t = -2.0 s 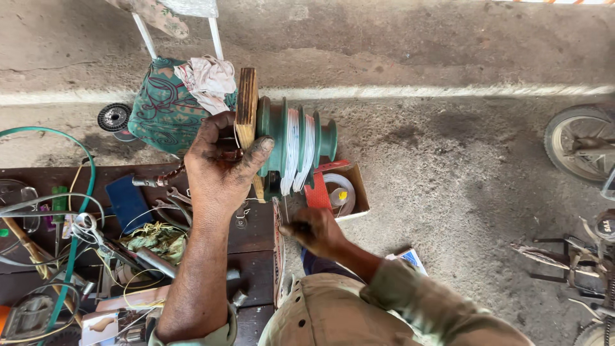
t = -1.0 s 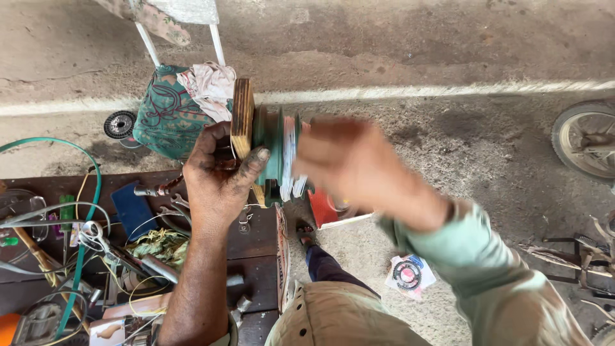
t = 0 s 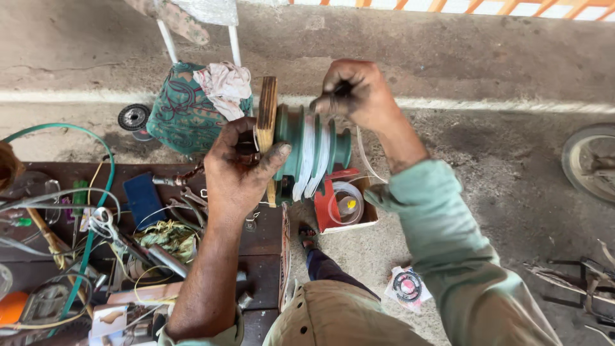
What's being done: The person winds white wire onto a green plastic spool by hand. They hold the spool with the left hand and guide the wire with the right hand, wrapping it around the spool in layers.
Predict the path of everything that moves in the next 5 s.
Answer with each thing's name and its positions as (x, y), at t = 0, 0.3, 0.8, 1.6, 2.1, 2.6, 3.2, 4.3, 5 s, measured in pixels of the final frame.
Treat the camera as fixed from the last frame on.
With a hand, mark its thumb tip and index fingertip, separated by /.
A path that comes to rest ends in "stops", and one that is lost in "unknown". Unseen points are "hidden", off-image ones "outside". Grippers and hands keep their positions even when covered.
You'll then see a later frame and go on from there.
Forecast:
white wire: (309, 130) (309, 166) (298, 207) (291, 211) (304, 73) (294, 203) (298, 162) (288, 183) (288, 166)
left hand: (284, 147)/(261, 127) (286, 145)/(265, 125) (291, 140)/(266, 124) (285, 183)/(240, 145) (280, 313)/(269, 304) (230, 220)/(210, 195) (286, 71)/(295, 69) (263, 64)/(268, 64) (260, 72)/(269, 70)
right hand: (310, 102)/(325, 97) (311, 169)/(309, 158) (307, 223)/(315, 223) (290, 223)/(297, 225) (314, 53)/(328, 50) (294, 226)/(301, 231) (309, 111)/(315, 102) (284, 221)/(293, 227) (296, 182)/(300, 179)

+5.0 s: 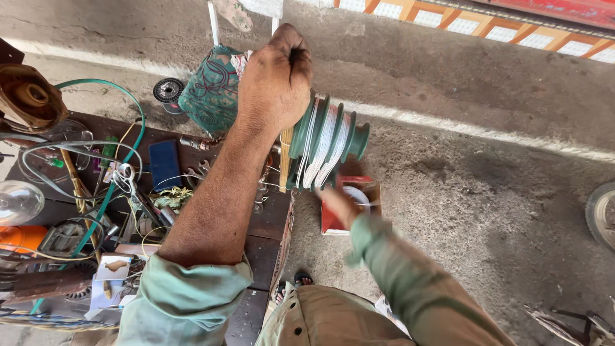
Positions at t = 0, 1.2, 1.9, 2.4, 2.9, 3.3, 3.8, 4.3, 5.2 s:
green stepped spool with wooden backing: (325, 140) (309, 141) (328, 140) (329, 140) (326, 142) (331, 140) (329, 139) (328, 140) (314, 136)
white wire: (304, 159) (305, 157) (304, 167) (313, 163) (325, 114) (313, 162) (335, 89) (305, 169) (310, 148)
left hand: (294, 59)/(304, 59) (304, 51)/(309, 55) stops
right hand: (308, 175)/(313, 173) (331, 151)/(333, 156) (311, 209)/(309, 214) (314, 177)/(314, 175) (348, 87)/(368, 82) (298, 205)/(302, 210) (349, 69)/(359, 72) (303, 215)/(311, 216) (344, 160)/(343, 167)

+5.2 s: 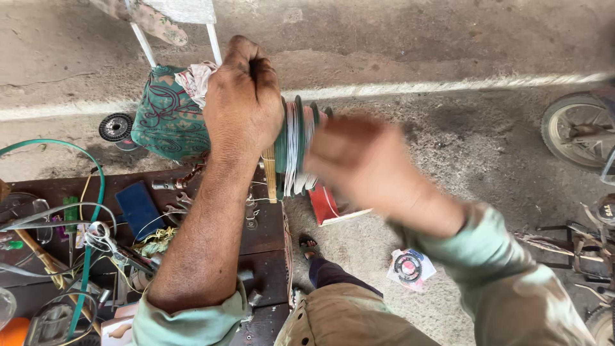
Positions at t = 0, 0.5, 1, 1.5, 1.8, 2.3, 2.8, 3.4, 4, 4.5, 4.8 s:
green stepped spool with wooden backing: (291, 139) (309, 139) (307, 141) (307, 139) (305, 140) (300, 135) (307, 141) stops
white wire: (291, 154) (296, 161) (297, 127) (292, 156) (292, 144) (292, 148) (296, 155) (295, 146) (300, 95) (290, 200) (297, 141)
right hand: (329, 157)/(331, 164) (297, 207)/(297, 208) (297, 72)/(313, 68) (318, 196)/(322, 197) (297, 105)/(309, 105) (318, 173)/(327, 176) (297, 210)/(303, 206) (300, 138)/(301, 137) (306, 80)/(324, 75) (302, 221)/(307, 223) (283, 114)/(299, 95)

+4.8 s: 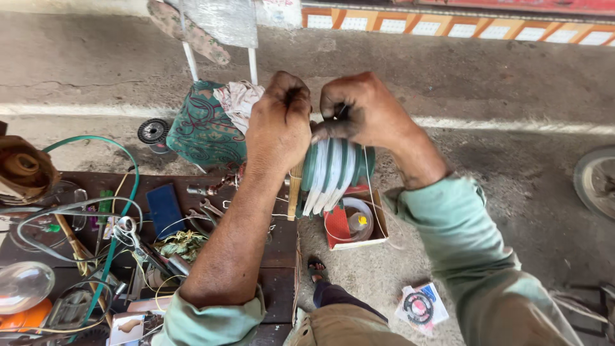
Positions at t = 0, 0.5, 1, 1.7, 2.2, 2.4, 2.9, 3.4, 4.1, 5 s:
white wire: (321, 163) (322, 163) (323, 166) (320, 164) (313, 185) (318, 141) (304, 218) (319, 167) (321, 147) (314, 167)
right hand: (311, 138)/(328, 122) (366, 186)/(380, 184) (320, 196)/(323, 204) (326, 107)/(326, 101) (344, 233)/(335, 243) (331, 107)/(343, 103) (301, 261)/(309, 256) (320, 150)/(326, 149) (326, 89)/(336, 91) (320, 162)/(324, 165)

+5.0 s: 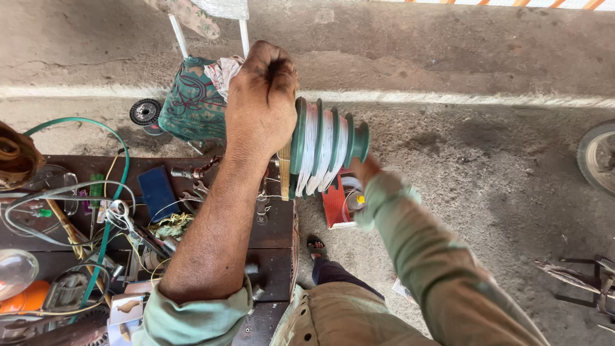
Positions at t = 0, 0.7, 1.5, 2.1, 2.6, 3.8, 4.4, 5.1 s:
white wire: (309, 146) (310, 144) (305, 148) (309, 125) (298, 194) (303, 149) (308, 101) (306, 100)
right hand: (316, 141)/(320, 144) (315, 92)/(328, 98) (319, 108)/(326, 112) (321, 83)/(339, 80) (300, 233)/(314, 234) (321, 138)/(327, 139) (317, 65)/(336, 69) (312, 68)/(334, 67)

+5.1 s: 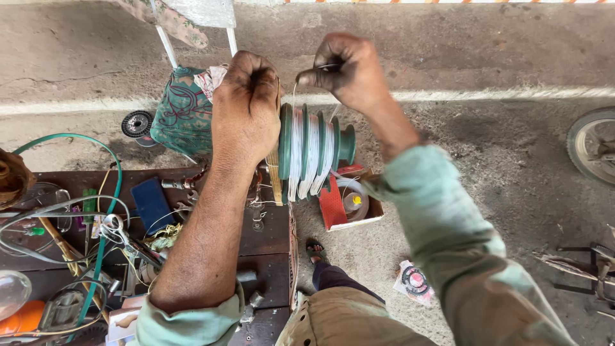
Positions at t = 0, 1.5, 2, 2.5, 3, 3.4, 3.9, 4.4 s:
green stepped spool with wooden backing: (310, 149) (308, 151) (310, 147) (311, 149) (310, 150) (312, 147) (311, 149) (292, 150)
white wire: (295, 106) (293, 124) (292, 190) (297, 157) (294, 111) (292, 207) (296, 152) (293, 156)
right hand: (298, 74)/(320, 72) (292, 83)/(313, 78) (307, 233)/(312, 233) (304, 194)/(310, 199) (292, 75)/(314, 74) (290, 231)/(296, 234) (321, 117)/(316, 112) (320, 165)/(321, 167)

